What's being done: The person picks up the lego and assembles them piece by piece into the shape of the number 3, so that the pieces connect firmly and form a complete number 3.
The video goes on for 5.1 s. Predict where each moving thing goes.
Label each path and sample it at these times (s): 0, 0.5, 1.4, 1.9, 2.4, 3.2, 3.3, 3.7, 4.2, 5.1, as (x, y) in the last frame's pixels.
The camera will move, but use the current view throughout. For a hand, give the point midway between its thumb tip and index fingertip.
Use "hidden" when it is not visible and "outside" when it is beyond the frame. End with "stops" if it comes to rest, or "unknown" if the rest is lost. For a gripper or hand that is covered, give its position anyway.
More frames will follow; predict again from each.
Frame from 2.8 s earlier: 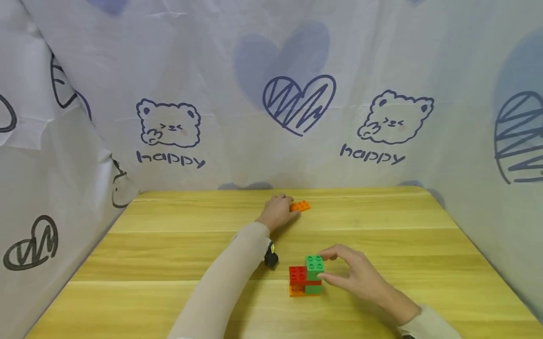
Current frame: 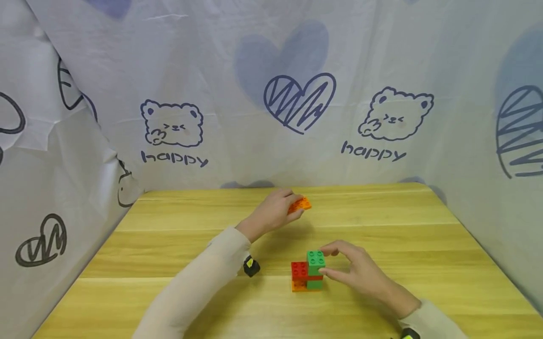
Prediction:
flat orange lego plate: (300, 204) (296, 211) (300, 238) (305, 250) (309, 254) (313, 258) (313, 259) (311, 259) (307, 255) (307, 255)
left hand: (300, 203) (298, 209) (305, 235) (309, 246) (312, 250) (314, 255) (313, 255) (313, 254) (301, 253) (291, 269)

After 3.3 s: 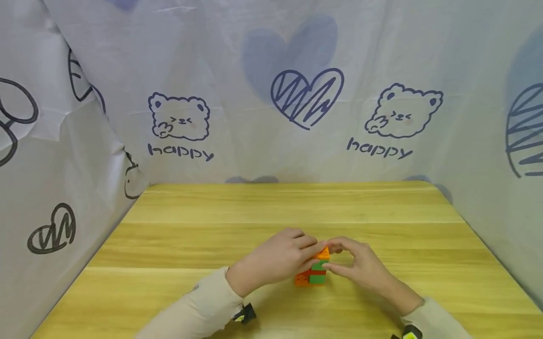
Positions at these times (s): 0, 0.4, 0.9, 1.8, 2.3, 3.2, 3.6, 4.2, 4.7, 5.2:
flat orange lego plate: (318, 254) (316, 254) (311, 250) (312, 250) (311, 251) (310, 242) (310, 236) (308, 229) (308, 226) (308, 223)
red, green and orange lego stack: (313, 273) (313, 273) (312, 272) (311, 272) (311, 271) (310, 267) (309, 263) (309, 257) (309, 254) (309, 250)
left hand: (318, 250) (318, 249) (305, 248) (295, 264) (294, 263) (295, 258) (296, 255) (296, 249) (296, 245) (295, 242)
right hand: (318, 252) (318, 252) (318, 252) (317, 253) (316, 253) (315, 247) (316, 240) (315, 234) (314, 230) (314, 228)

